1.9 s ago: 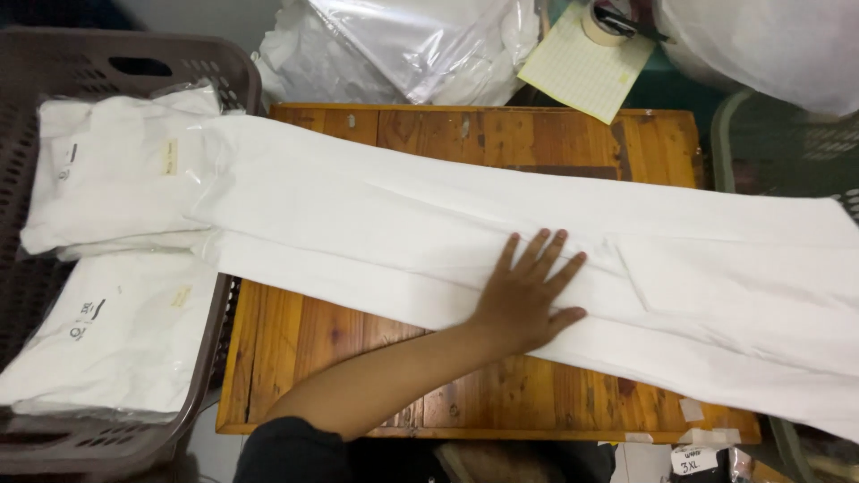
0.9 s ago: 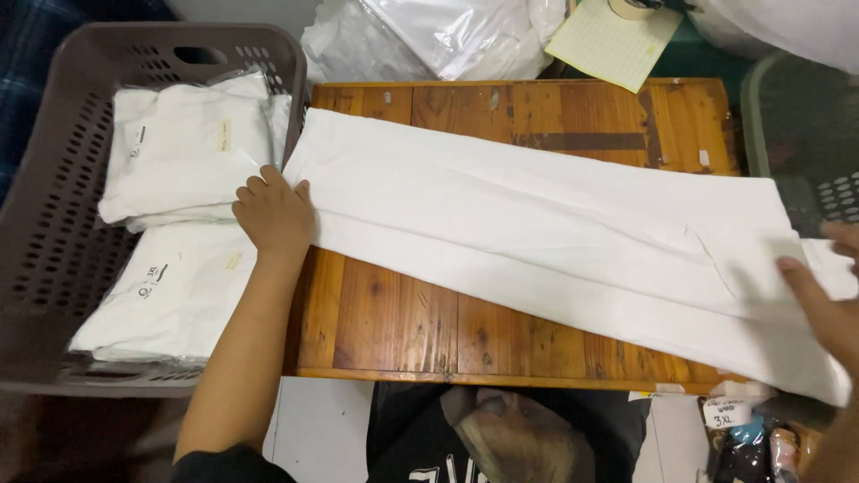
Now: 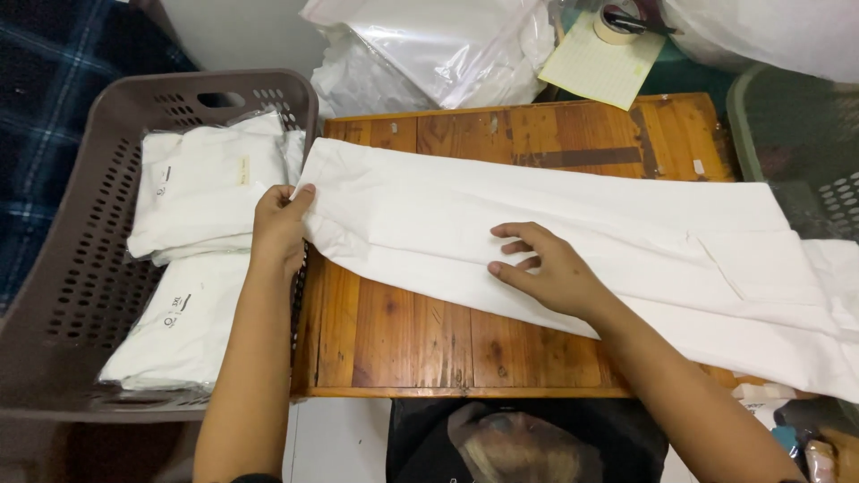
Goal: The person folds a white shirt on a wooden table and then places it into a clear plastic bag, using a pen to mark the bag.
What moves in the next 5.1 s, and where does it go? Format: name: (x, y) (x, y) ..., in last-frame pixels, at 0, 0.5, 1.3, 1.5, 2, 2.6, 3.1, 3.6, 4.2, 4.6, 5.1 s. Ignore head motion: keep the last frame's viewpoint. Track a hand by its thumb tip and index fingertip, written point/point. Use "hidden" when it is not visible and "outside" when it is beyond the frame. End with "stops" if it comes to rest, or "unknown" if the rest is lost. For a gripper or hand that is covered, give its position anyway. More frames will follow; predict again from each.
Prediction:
white shirt: (577, 241) (607, 252) (645, 261) (661, 266) (666, 272) (671, 274) (670, 276) (568, 268) (448, 266) (445, 261) (450, 259)
left hand: (312, 186)/(310, 193) (445, 199)/(441, 189) (459, 276)/(469, 232) (455, 276)/(477, 240) (449, 282)/(488, 253) (488, 315)/(497, 266) (487, 226)/(462, 224) (397, 228)/(389, 210) (260, 248)/(251, 236) (256, 249)/(249, 237) (266, 250)/(236, 232)
right hand: (493, 270)/(497, 233) (409, 241)/(469, 179) (617, 239)/(632, 218) (628, 276)/(658, 252) (548, 287)/(574, 250) (559, 309)/(587, 266) (830, 280)/(851, 255) (803, 256)/(812, 235) (663, 272)/(692, 241) (633, 188)/(668, 163) (795, 341)/(805, 284)

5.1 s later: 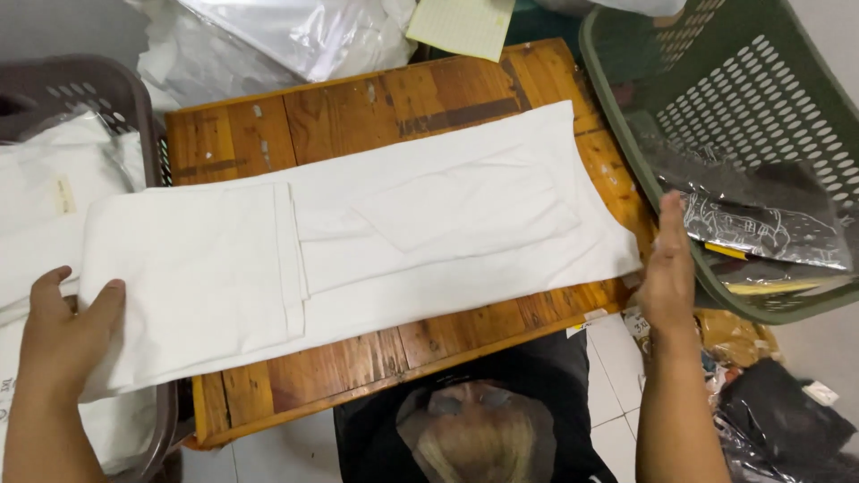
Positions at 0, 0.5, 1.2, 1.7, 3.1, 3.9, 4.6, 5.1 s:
white shirt: (356, 248) (388, 240) (380, 243) (407, 242) (451, 237) (450, 244) (446, 273) (467, 241)
left hand: (114, 291)/(64, 279) (122, 300)/(108, 303) (73, 308)/(79, 280) (173, 328)/(132, 285) (309, 268)/(263, 237) (228, 286)/(218, 282) (288, 324)/(279, 288) (471, 377)/(412, 297)
right hand: (672, 249)/(669, 197) (430, 282)/(449, 214) (247, 250)/(256, 168) (374, 243)/(391, 185) (343, 241)/(350, 200) (378, 250)/(397, 199) (343, 246)/(276, 295) (522, 181)/(505, 174)

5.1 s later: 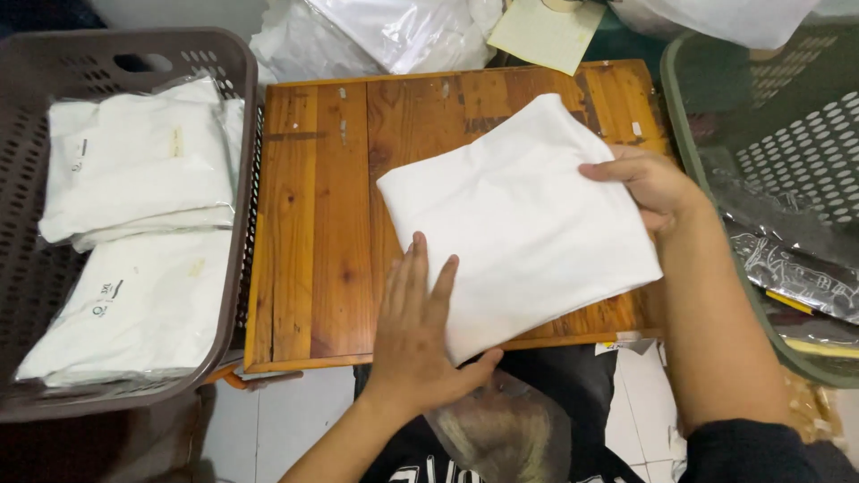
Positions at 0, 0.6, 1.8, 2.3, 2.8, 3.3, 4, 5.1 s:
white shirt: (517, 221) (529, 222) (508, 225) (523, 220) (525, 226) (523, 224) (521, 239) (522, 231)
left hand: (497, 344)/(457, 258) (519, 338)/(491, 272) (501, 239)/(476, 186) (519, 338)/(518, 271) (501, 343)/(506, 307) (487, 348)/(506, 326) (470, 216)/(412, 181) (486, 245)/(432, 193)
right hand: (581, 175)/(565, 168) (588, 166)/(603, 139) (545, 127)/(548, 103) (631, 133)/(597, 117) (648, 225)/(650, 241) (651, 229)/(665, 220) (509, 167)/(507, 145) (608, 209)/(634, 183)

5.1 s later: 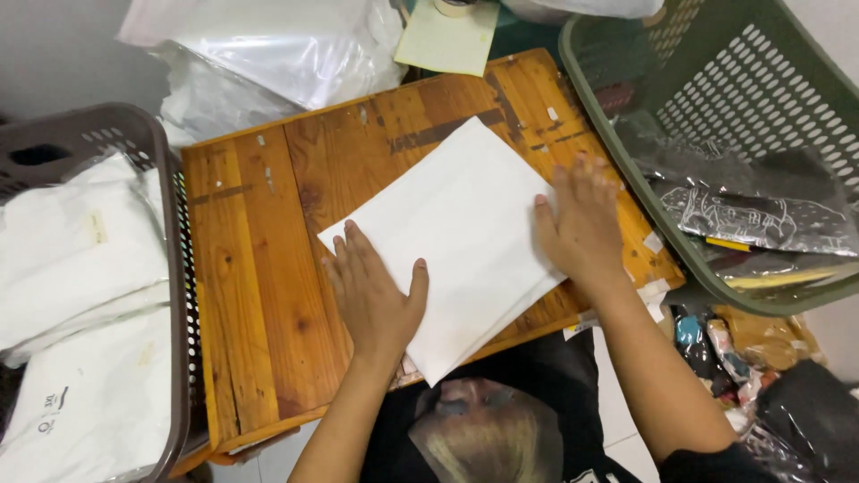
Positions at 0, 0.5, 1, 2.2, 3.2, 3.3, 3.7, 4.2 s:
white shirt: (456, 241) (456, 243) (462, 249) (477, 221) (460, 242) (461, 245) (460, 243) (457, 231)
left hand: (423, 264)/(357, 226) (428, 274)/(383, 233) (440, 171)/(431, 160) (481, 114)/(492, 89) (489, 135)/(482, 134) (490, 135)/(485, 136) (492, 133)/(486, 130) (579, 233)/(595, 218)
right hand: (533, 202)/(553, 171) (473, 136)/(464, 119) (540, 185)/(543, 185) (555, 192)/(575, 155) (575, 213)/(583, 215) (578, 217)/(586, 217) (580, 221)/(587, 203) (604, 230)/(603, 218)

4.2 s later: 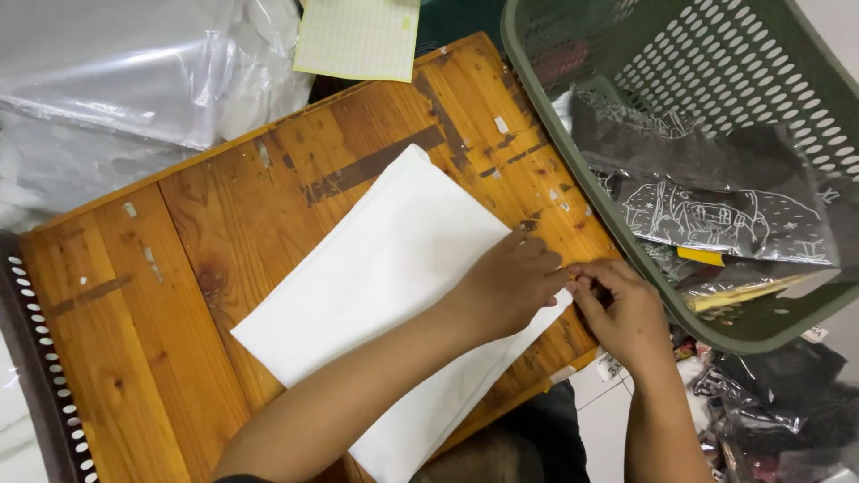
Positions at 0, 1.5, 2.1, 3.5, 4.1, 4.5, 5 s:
white shirt: (403, 302) (404, 304) (404, 310) (419, 334) (404, 343) (411, 362) (416, 359)
left hand: (546, 292)/(562, 269) (564, 293)/(576, 246) (565, 291)/(563, 281) (303, 321)/(243, 289) (218, 348)/(196, 319) (234, 480)/(274, 429) outside/(271, 445)
right hand: (573, 286)/(571, 271) (590, 259)/(587, 253) (568, 275)/(570, 261) (519, 355)/(525, 316) (444, 461)/(446, 409) (303, 463)/(335, 383) (348, 444)/(307, 371)

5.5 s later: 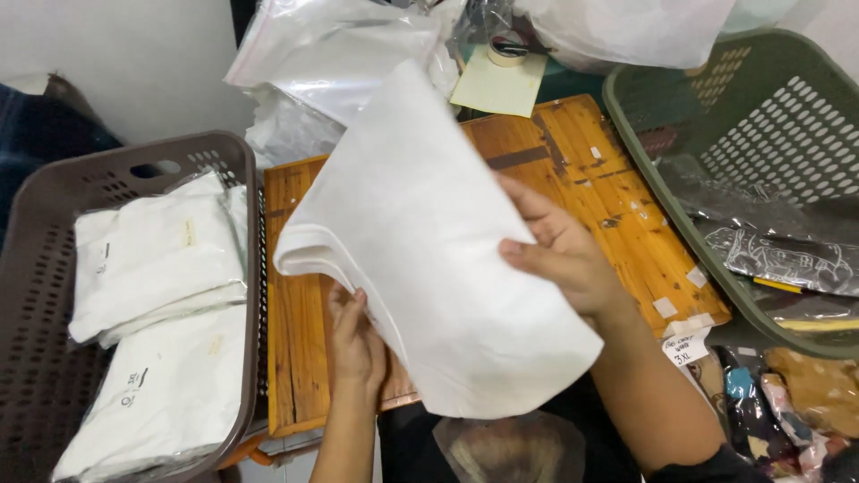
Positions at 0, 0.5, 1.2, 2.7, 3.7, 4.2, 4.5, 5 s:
white shirt: (429, 255) (498, 252) (462, 273) (476, 265) (460, 271) (485, 261) (488, 237) (463, 215)
left hand: (360, 290)/(350, 279) (377, 282)/(379, 256) (422, 314)/(387, 277) (380, 232)/(372, 210) (382, 251)/(366, 255) (451, 188)/(449, 169) (444, 176)/(443, 164) (440, 167)/(444, 163)
right hand: (503, 253)/(481, 182) (601, 222)/(580, 177) (518, 269)/(513, 234) (401, 452)/(374, 458) (520, 275)/(515, 247) (542, 211)/(545, 200) (536, 101)/(523, 66) (515, 55)/(503, 44)

